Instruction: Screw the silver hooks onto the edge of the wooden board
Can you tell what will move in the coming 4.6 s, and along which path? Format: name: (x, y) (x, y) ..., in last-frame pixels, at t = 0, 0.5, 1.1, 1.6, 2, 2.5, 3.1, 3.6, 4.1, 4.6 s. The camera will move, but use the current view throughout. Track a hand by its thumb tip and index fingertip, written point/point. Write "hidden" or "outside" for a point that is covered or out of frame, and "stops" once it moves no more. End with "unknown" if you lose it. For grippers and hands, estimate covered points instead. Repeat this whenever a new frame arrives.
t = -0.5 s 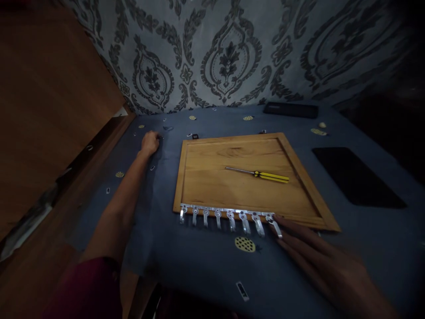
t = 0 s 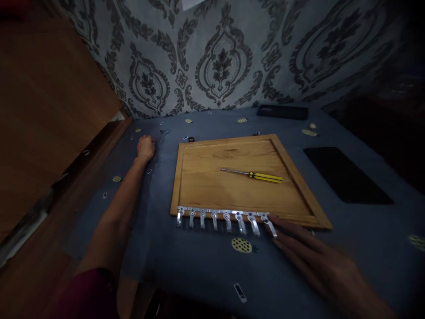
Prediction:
left hand: (156, 143)/(155, 141) (157, 149)/(154, 151) (173, 150)/(170, 149) (205, 170)/(203, 170) (212, 177)/(208, 178) (214, 178)/(208, 180) (256, 197)/(252, 201) (261, 200)/(259, 206) (267, 218)/(271, 207) (263, 240)/(279, 205)

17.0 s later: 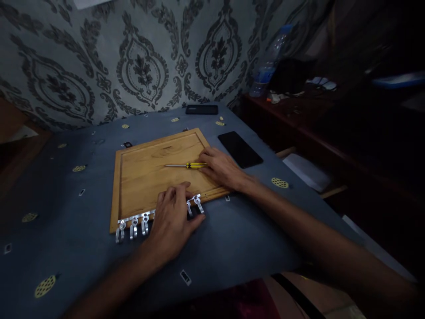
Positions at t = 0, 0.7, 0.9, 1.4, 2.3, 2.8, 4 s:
yellow and black screwdriver: (188, 166) (216, 168) (214, 176) (209, 177) (199, 178) (200, 180) (196, 181)
right hand: (200, 167)/(198, 166) (224, 154)/(220, 159) (218, 165)/(216, 168) (210, 169)/(209, 171) (188, 180)/(201, 179) (192, 181)/(197, 181) (183, 187)/(189, 181)

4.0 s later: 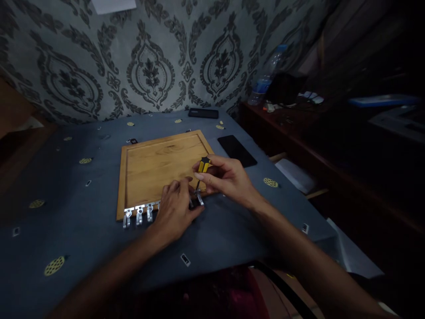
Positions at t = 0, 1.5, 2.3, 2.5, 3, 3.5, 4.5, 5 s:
right hand: (191, 177)/(195, 173) (205, 162)/(211, 167) (204, 164)/(210, 168) (201, 166)/(208, 168) (198, 171)/(198, 167) (189, 176)/(192, 164) (198, 163)/(210, 165) (198, 167)/(198, 163)

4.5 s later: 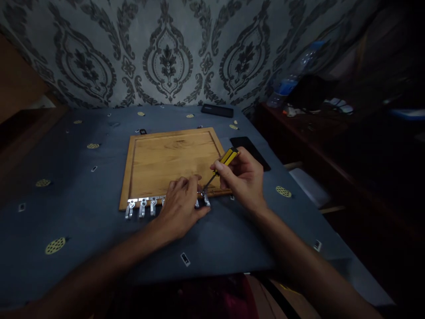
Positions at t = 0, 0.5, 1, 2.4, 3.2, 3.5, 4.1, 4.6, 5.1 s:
right hand: (214, 161)/(225, 165) (213, 166)/(211, 161) (211, 174)/(209, 167) (207, 175)/(214, 174) (207, 178)/(213, 177) (214, 165)/(226, 170) (208, 171)/(223, 174) (209, 174)/(212, 171) (207, 173)/(223, 180)

